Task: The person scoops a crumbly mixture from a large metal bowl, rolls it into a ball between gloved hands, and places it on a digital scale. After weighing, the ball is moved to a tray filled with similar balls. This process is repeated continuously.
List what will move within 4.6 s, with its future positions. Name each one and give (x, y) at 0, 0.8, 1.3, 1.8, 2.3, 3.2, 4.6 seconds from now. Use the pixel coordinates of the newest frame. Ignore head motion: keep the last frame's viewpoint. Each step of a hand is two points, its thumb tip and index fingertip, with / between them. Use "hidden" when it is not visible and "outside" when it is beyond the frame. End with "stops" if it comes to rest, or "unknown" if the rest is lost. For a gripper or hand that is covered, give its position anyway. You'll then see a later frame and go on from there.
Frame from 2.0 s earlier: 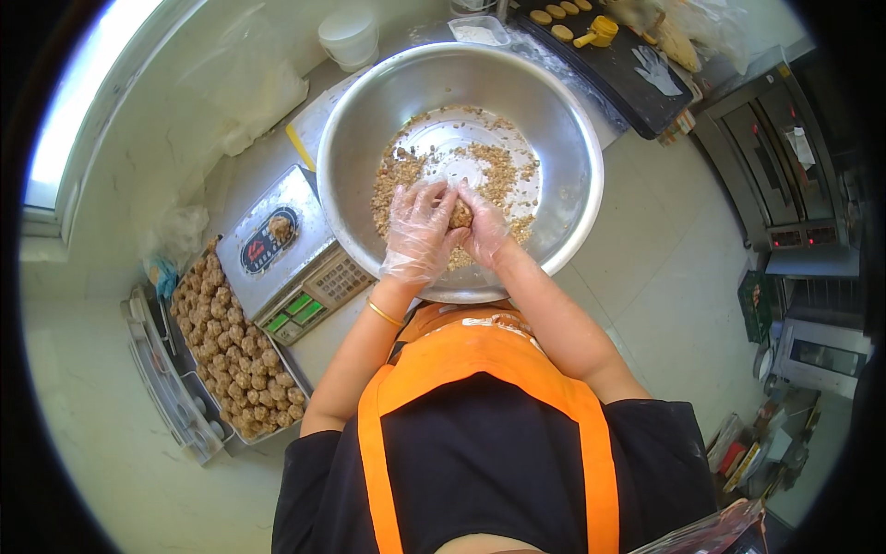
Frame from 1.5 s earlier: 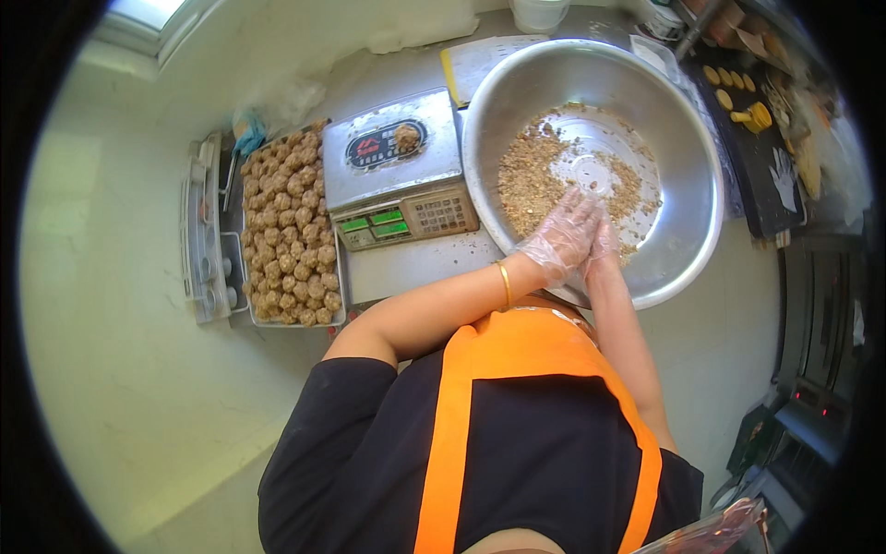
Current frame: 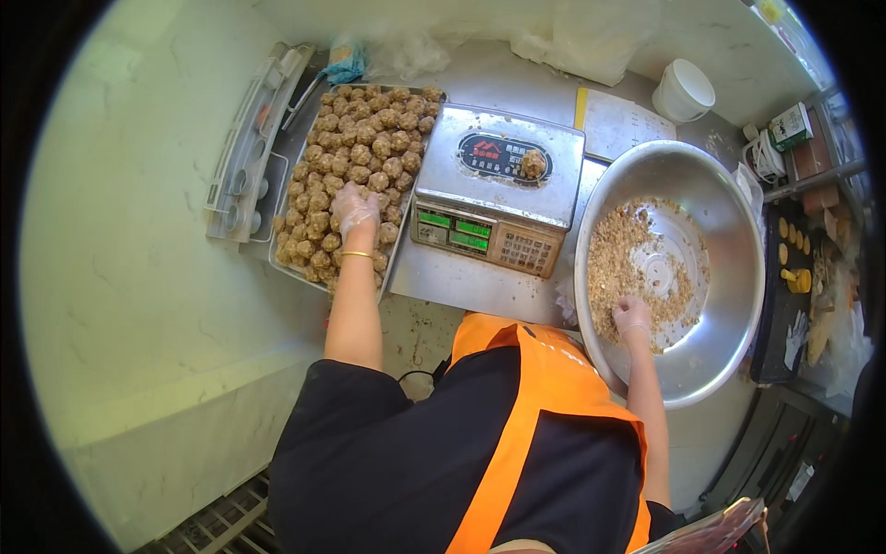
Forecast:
crumbly mixture ball: (533, 163) (523, 159) (591, 210) (648, 285) (643, 291) (634, 301) hidden
left hand: (373, 194)/(353, 186) (521, 168)/(522, 139) (588, 222)/(589, 189) (651, 300)/(676, 277) (631, 322)/(658, 311) (626, 313)/(647, 286) (351, 120)/(336, 132)
right hand: (613, 310)/(616, 305) (669, 294)/(652, 276) (599, 291)/(601, 292) (655, 284)/(644, 277) (658, 298)/(646, 276) (653, 279)/(626, 269) (683, 272)/(695, 261)

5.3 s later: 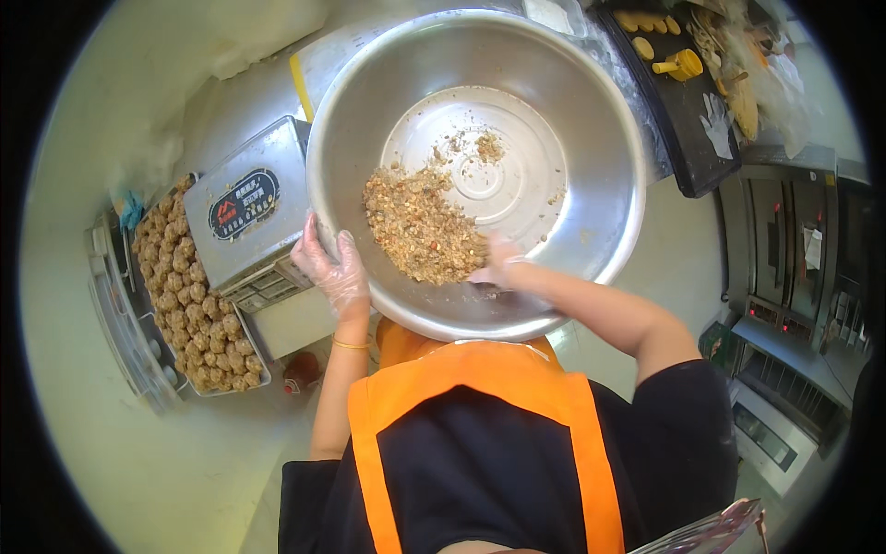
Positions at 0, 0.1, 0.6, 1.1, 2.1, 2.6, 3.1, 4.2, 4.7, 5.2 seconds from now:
large metal bowl: (476, 176) (478, 175) (483, 166) (482, 166) (483, 165) (482, 164) (482, 164) (481, 166) (484, 159) (493, 159)
crumbly mixture ball: hidden hidden hidden hidden hidden hidden hidden hidden (454, 182) (468, 196)
left hand: (345, 237)/(312, 214) (348, 236)/(309, 216) (364, 238)/(323, 223) (364, 240)/(324, 225) (365, 240)/(324, 224) (366, 240)/(325, 225) (366, 240)/(325, 225) (364, 240)/(323, 226) (376, 244)/(331, 227) (468, 205)/(455, 174)
right hand: (476, 275)/(490, 235) (447, 268)/(460, 234) (467, 130)/(468, 116) (451, 238)/(412, 223) (438, 206)/(406, 186) (422, 219)/(407, 198) (424, 171)/(426, 168) (406, 184)/(405, 160) (464, 149)/(443, 166) (488, 176)/(458, 172)

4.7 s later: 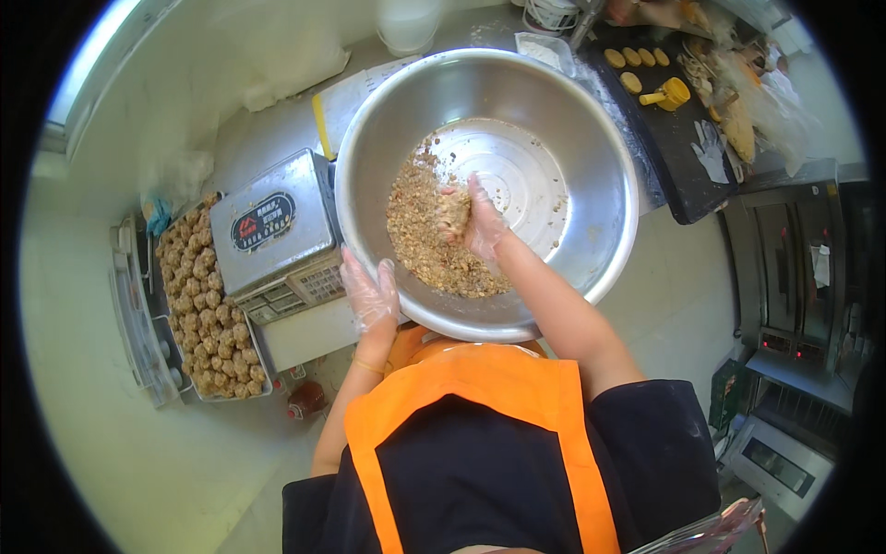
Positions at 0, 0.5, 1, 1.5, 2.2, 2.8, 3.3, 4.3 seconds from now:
crumbly mixture ball: (454, 212) (461, 224) (466, 246) hidden hidden (488, 265) (487, 266) (435, 246)
left hand: (380, 264)/(341, 244) (459, 224)/(447, 196) (456, 209)/(450, 214) (472, 238)/(468, 229) (462, 275)/(492, 246) (473, 278)/(480, 239) (475, 273)/(489, 239) (439, 256)/(429, 213)
right hand: (463, 182)/(445, 197) (479, 200)/(452, 196) (469, 211)/(458, 222) (471, 221)/(459, 225) (488, 222)/(470, 217) (497, 220)/(463, 225) (488, 213)/(463, 216) (480, 205)/(454, 221)

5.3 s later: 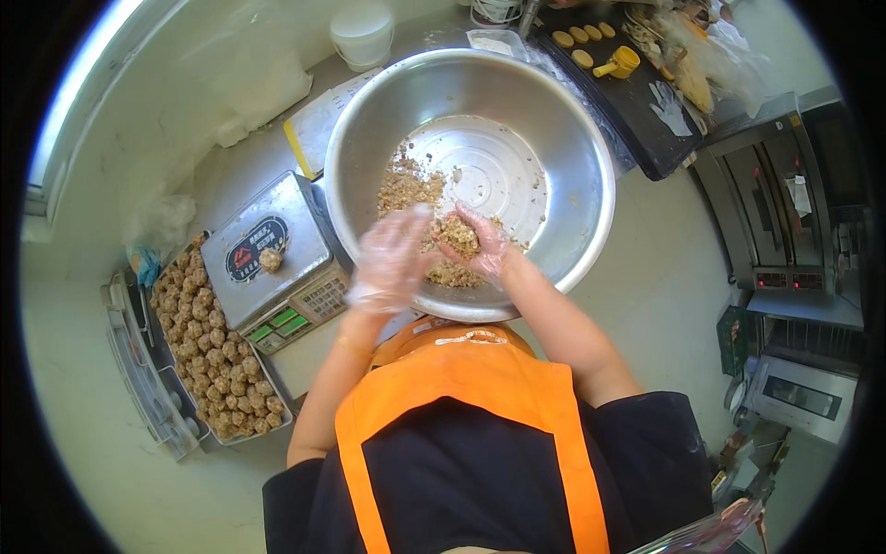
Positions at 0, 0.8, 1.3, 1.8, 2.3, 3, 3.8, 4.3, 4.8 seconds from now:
crumbly mixture ball: (458, 235) (458, 236) (460, 242) (462, 249) (454, 240) (447, 246) (297, 261) (243, 267) (243, 267)
left hand: (419, 252)/(414, 210) (460, 254)/(451, 201) (469, 254)/(475, 220) (464, 254)/(462, 216) (460, 253)/(445, 208) (460, 255)/(452, 216) (268, 267)/(245, 247) (272, 266)/(257, 259) (219, 367)/(205, 375)
right hand: (457, 206)/(442, 211) (475, 195)/(436, 212) (475, 199)/(450, 205) (470, 194)/(443, 208) (470, 193)/(431, 219) (466, 197)/(432, 214) (444, 269)/(437, 239) (466, 250)/(464, 239) (477, 194)/(475, 215)

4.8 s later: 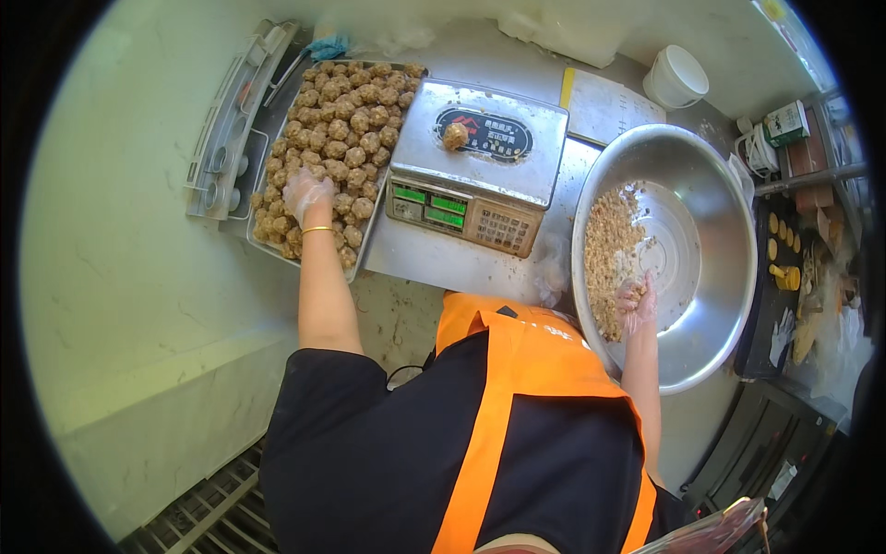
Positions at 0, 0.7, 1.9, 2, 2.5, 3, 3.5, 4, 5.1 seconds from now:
crumbly mixture ball: (633, 294) (649, 286) (626, 289) (626, 281) (615, 259) (612, 235) (632, 287) (627, 294) (631, 283)
left hand: (326, 181)/(303, 174) (471, 145)/(454, 112) (456, 123)/(459, 104) (521, 169)/(529, 151) (619, 282)/(630, 252) (615, 256)/(616, 226) (621, 299)/(650, 270) (627, 298)/(655, 274) (617, 294)/(650, 260)
right hand: (650, 269)/(637, 281) (661, 271)/(652, 252) (647, 268)/(626, 269) (650, 264)/(625, 260) (629, 264)/(617, 255) (617, 284)/(600, 280) (655, 276)/(628, 257) (661, 271)/(627, 257) (662, 263)/(633, 251)

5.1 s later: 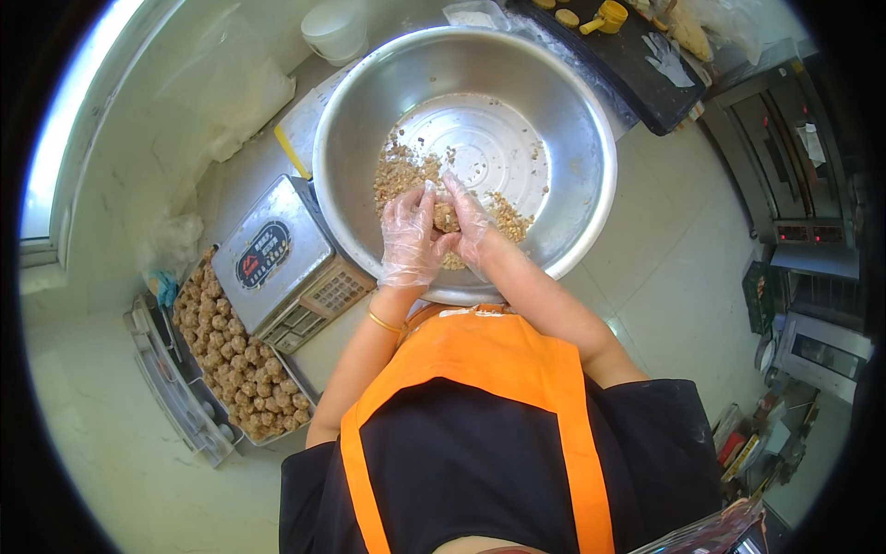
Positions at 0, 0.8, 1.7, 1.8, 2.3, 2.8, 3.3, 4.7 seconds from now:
crumbly mixture ball: (444, 217) (384, 210) (275, 258) stops
crumbly mixture ball: hidden hidden (440, 215) (444, 212) (465, 200) (463, 208) (460, 215) (444, 234)
left hand: (447, 237)/(430, 189) (404, 225)/(364, 182) (441, 229)/(426, 186) (449, 227)/(440, 189) (471, 222)/(444, 180) (456, 222)/(448, 198) (437, 225)/(431, 199) (441, 237)/(436, 220)
right hand: (451, 172)/(428, 190) (474, 211)/(509, 206) (434, 178)/(418, 187) (447, 181)/(433, 183) (475, 164)/(441, 193) (447, 185)/(437, 197) (462, 179)/(437, 193) (440, 190)/(425, 215)

